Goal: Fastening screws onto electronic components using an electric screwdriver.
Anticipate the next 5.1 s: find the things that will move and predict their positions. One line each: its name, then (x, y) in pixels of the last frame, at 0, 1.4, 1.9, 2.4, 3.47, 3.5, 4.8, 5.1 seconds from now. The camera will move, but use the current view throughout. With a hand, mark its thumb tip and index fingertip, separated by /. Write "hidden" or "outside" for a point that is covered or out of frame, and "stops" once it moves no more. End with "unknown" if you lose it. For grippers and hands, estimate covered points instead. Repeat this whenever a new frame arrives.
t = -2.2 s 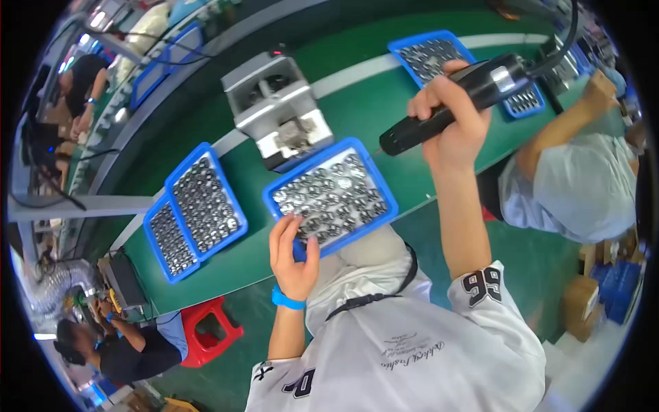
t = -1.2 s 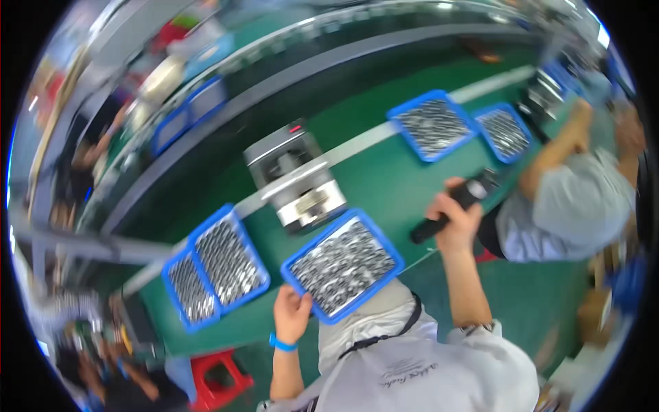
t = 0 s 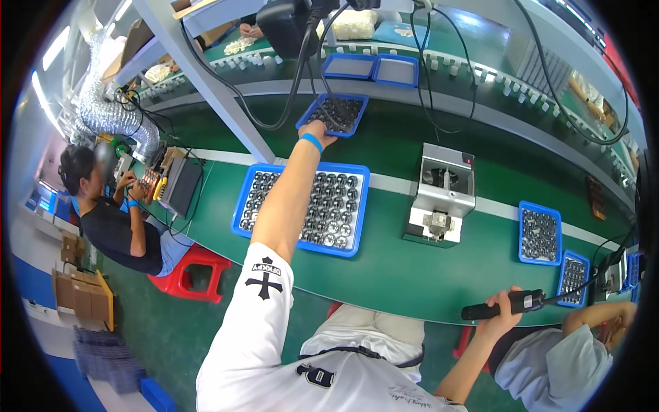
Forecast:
black electric screwdriver: (504, 306) (491, 328) (495, 323) (499, 321) (499, 344) (494, 344) (369, 273) (363, 275)
blue tray of round components: (334, 114) (316, 163) stops
blue tray of round components: (329, 209) (324, 209) (321, 207) (329, 233) (411, 274) stops
left hand: (324, 125)/(323, 116) (308, 239)/(315, 244) (293, 230)/(297, 227) (279, 250)/(287, 242) (373, 265)/(368, 264) (374, 267)/(368, 264) (369, 319)/(383, 300) (363, 323)/(377, 300)
right hand: (502, 292)/(513, 285) (493, 337)/(505, 301) (492, 315)/(507, 298) (496, 310)/(510, 297) (501, 358)/(517, 316) (498, 362)/(514, 317) (383, 281)/(384, 264) (383, 292)/(385, 277)

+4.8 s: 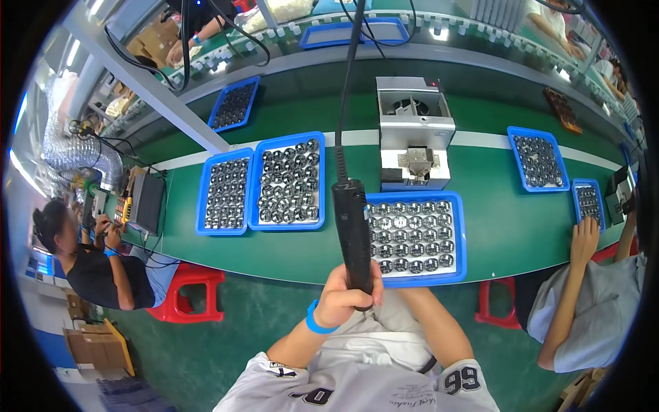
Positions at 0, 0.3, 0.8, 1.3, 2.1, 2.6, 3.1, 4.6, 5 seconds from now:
black electric screwdriver: (354, 242) (346, 246) (355, 246) (345, 252) (406, 269) (464, 305) (504, 292) (444, 112) (449, 135)
left hand: (366, 299)/(378, 273) (361, 305)/(372, 275) (366, 303)/(378, 275) (359, 306)/(369, 276) (399, 313)/(397, 286) (415, 335)/(412, 315) (354, 250)/(353, 232) (371, 232)/(394, 210) (371, 232)/(394, 208)
right hand: (378, 253)/(375, 233) (382, 266)/(381, 248) (395, 291)/(396, 276) (402, 287)/(405, 271) (420, 318)/(426, 273) (447, 337)/(438, 269) (541, 312)/(499, 265) (499, 52)/(428, 71) (527, 148)/(427, 100)

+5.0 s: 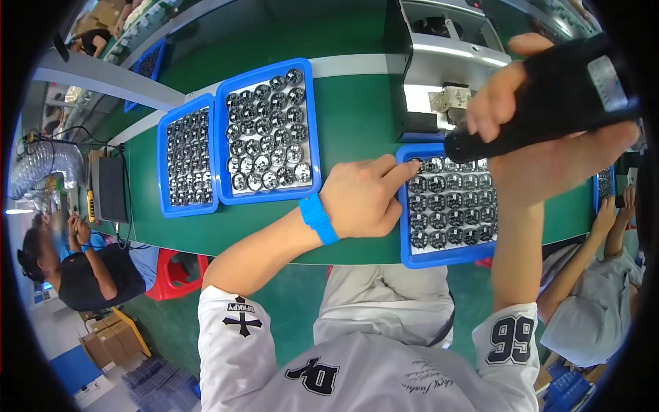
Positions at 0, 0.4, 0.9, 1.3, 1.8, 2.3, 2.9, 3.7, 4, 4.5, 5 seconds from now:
black electric screwdriver: (546, 98) (501, 103) (494, 101) (512, 111) (544, 60) (539, 128) (495, 119) (494, 131) (577, 119) (538, 59) (522, 146)
left hand: (385, 195)/(415, 165) (386, 197)/(415, 166) (396, 196)/(414, 165) (398, 194)/(418, 163) (392, 193)/(413, 164) (394, 189)/(413, 165) (393, 189)/(405, 169) (394, 184)/(404, 169) (393, 182)/(414, 165) (393, 198)/(413, 183) (395, 202)/(416, 184)

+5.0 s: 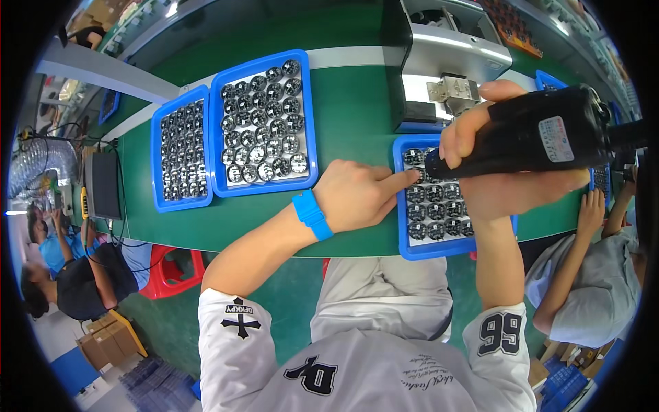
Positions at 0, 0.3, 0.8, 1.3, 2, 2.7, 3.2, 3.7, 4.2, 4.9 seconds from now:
black electric screwdriver: (520, 134) (508, 132) (501, 126) (540, 54) (547, 61) (533, 130) (499, 129) (489, 145) (541, 149) (519, 61)
right hand: (597, 190)/(487, 73) (583, 180)/(473, 80) (577, 174)/(450, 93) unknown

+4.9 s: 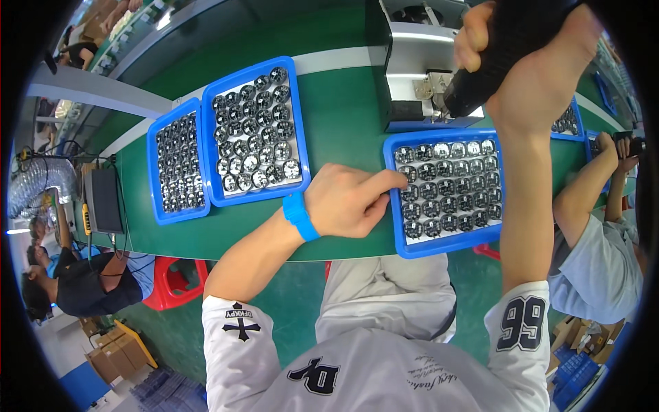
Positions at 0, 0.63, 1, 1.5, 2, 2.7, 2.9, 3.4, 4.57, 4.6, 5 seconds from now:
black electric screwdriver: (505, 51) (512, 165) (505, 164) (545, 145) (507, 54) (505, 175) (499, 183) (494, 193) (531, 212) (527, 215) (513, 213)
left hand: (379, 196)/(401, 185) (388, 210)/(409, 194) (389, 211)/(409, 196) (385, 209)/(406, 193) (382, 204)/(409, 194) (386, 204)/(403, 195) (386, 205)/(402, 198) (385, 203)/(402, 194) (383, 221)/(409, 214) stops

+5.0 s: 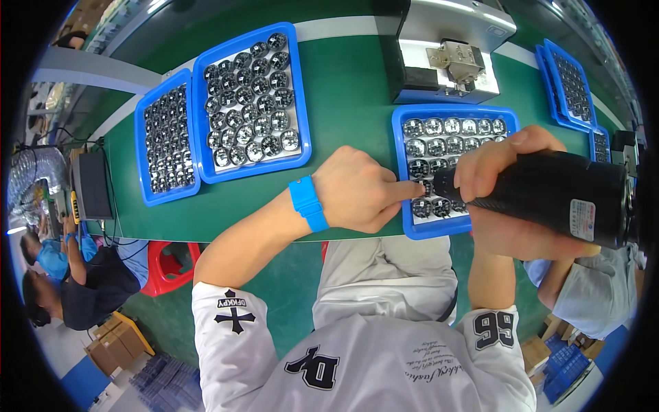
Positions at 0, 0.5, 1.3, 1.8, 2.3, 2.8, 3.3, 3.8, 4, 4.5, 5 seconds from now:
black electric screwdriver: (535, 194) (531, 191) (528, 25) (556, 42) (515, 30) (538, 190) (543, 195) (503, 184) (522, 183) (530, 214) (509, 213)
left hand: (392, 201)/(417, 192) (391, 202)/(415, 192) (390, 200)/(422, 190) (387, 196)/(420, 187) (388, 200)/(416, 188) (391, 197)/(418, 187) (392, 197)/(420, 189) (390, 197)/(420, 189) (388, 197)/(424, 187) (383, 197)/(417, 191) (375, 189)/(397, 180)
right hand: (583, 285)/(519, 127) (585, 260)/(500, 127) unknown

